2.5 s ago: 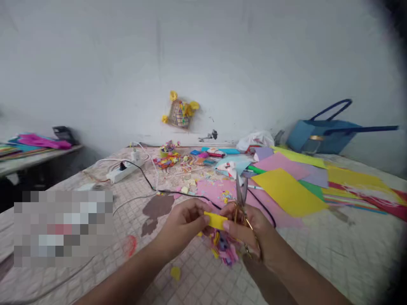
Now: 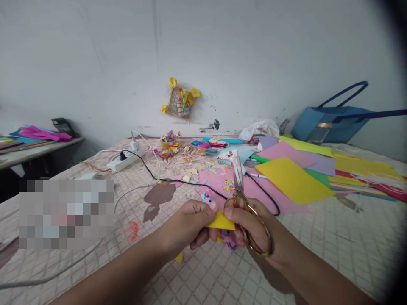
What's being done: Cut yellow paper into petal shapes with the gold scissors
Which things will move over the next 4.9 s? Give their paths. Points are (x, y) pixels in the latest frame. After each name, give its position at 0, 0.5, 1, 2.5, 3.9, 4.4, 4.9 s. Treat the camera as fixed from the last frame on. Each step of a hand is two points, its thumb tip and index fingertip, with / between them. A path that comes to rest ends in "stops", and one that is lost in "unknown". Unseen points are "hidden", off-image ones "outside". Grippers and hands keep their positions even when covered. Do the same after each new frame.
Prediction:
gold scissors: (242, 202) (242, 201) (243, 201) (242, 210) (239, 215) (247, 207) (241, 205)
small yellow paper piece: (221, 222) (222, 224) (220, 222) (226, 238) (215, 227) (219, 214) (213, 200)
left hand: (220, 201)/(214, 241) (225, 209)/(214, 236) (224, 209)/(213, 236) (222, 226)/(216, 254) (214, 210)/(205, 235) (221, 210)/(217, 222) (223, 210)/(219, 208)
right hand: (223, 207)/(230, 225) (222, 209)/(230, 225) (223, 215)/(231, 226) (222, 222)/(229, 231) (217, 226)/(227, 229) (222, 209)/(230, 222) (219, 208)/(224, 220)

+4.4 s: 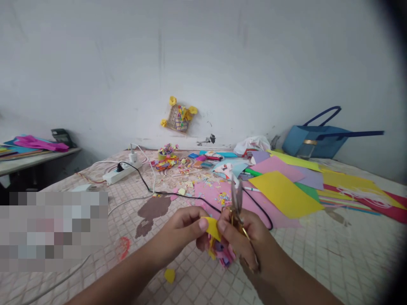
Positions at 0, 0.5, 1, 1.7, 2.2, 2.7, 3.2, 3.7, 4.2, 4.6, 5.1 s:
gold scissors: (238, 220) (233, 219) (239, 215) (232, 223) (221, 243) (221, 241) (221, 239) (222, 242) (221, 238) stops
small yellow paper piece: (212, 227) (207, 214) (214, 222) (203, 198) (212, 206) (214, 208) (214, 208) (214, 208) (212, 205) stops
left hand: (213, 223)/(210, 236) (215, 223)/(213, 222) (216, 224)/(214, 221) (198, 209)/(193, 222) (203, 216)/(201, 230) (204, 219)/(203, 233) (207, 219)/(205, 233) (202, 214)/(199, 227) (206, 215)/(203, 227) (207, 218)/(203, 229) (211, 222)/(208, 232)
right hand: (215, 223)/(223, 236) (212, 221)/(217, 234) (217, 216)/(220, 226) (213, 218)/(214, 234) (198, 254)/(211, 256) (199, 248)/(210, 253) (201, 250)/(211, 256) (203, 254)/(218, 260) (203, 247)/(216, 257) stops

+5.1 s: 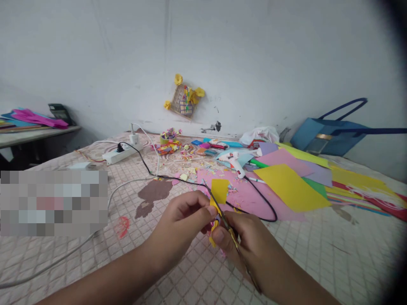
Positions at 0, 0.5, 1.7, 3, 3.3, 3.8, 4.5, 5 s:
gold scissors: (226, 224) (226, 224) (219, 234) (225, 234) (224, 232) (225, 232) (224, 229) (224, 225)
small yellow paper piece: (219, 192) (218, 193) (208, 208) (210, 203) (210, 203) (210, 203) (211, 202) (212, 197)
left hand: (219, 209)/(215, 220) (220, 212)/(216, 222) (197, 199)/(226, 193) (204, 205)/(219, 190) (204, 206)/(217, 191) (204, 209)/(216, 192) (203, 213)/(212, 197) (201, 199)/(198, 194)
right hand: (206, 235)/(217, 244) (209, 235)/(218, 244) (205, 254)/(224, 258) (208, 249)/(229, 259) (209, 251)/(228, 259) (210, 247)/(228, 258) (210, 245)/(227, 253) (209, 241)/(226, 250)

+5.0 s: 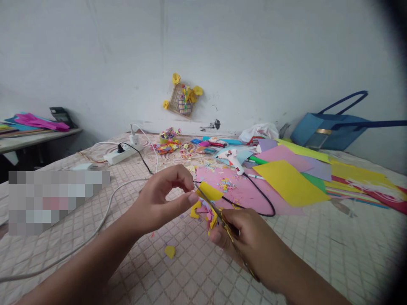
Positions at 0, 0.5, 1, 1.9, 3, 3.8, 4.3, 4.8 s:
gold scissors: (221, 219) (222, 218) (222, 219) (223, 219) (223, 220) (224, 220) (237, 196) (273, 168)
small yellow paper piece: (208, 192) (209, 191) (207, 193) (209, 196) (208, 202) (208, 202) (183, 177) hidden
left hand: (197, 195)/(194, 191) (202, 198)/(198, 206) (204, 200)/(199, 209) (205, 202)/(201, 212) (213, 205)/(208, 218) (209, 205)/(208, 216) (182, 179)/(169, 189) (204, 234)/(210, 223)
right hand: (206, 235)/(224, 243) (208, 231)/(223, 241) (207, 233)/(225, 240) (207, 234)/(221, 241) (206, 233)/(221, 241) (207, 233)/(222, 241) (224, 203)/(242, 220) (260, 170)/(270, 186)

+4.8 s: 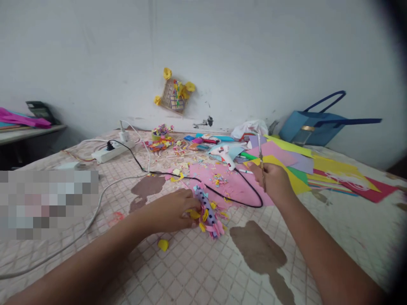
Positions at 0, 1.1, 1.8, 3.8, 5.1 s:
gold scissors: (261, 162) (265, 162) (278, 170) (325, 151) (260, 180)
small yellow paper piece: hidden (173, 235) (163, 241) stops
large yellow paper sheet: (285, 173) (285, 173) (273, 171) (275, 123) (198, 203)
left hand: (196, 226)/(203, 216) (175, 227)/(186, 238) (166, 223)/(184, 231) (194, 197)/(196, 190) (172, 175)/(173, 176)
right hand: (249, 164)/(258, 179) (252, 165)/(258, 178) (269, 179)/(278, 179) (287, 154)/(291, 156) (253, 159)/(234, 186)

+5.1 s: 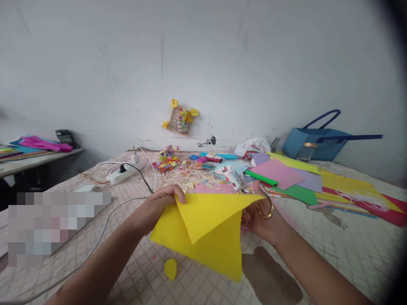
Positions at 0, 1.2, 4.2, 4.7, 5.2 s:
gold scissors: (263, 203) (231, 215) (235, 233) stops
large yellow paper sheet: (205, 229) (183, 162) (187, 192) stops
left hand: (180, 199)/(180, 199) (173, 182)/(165, 162) (171, 186)/(171, 168) (173, 185)/(173, 169) (173, 186)/(170, 168)
right hand: (254, 182)/(239, 209) (220, 222)/(225, 225) (229, 248)/(241, 253) (237, 243)/(238, 254) (233, 248)/(240, 256)

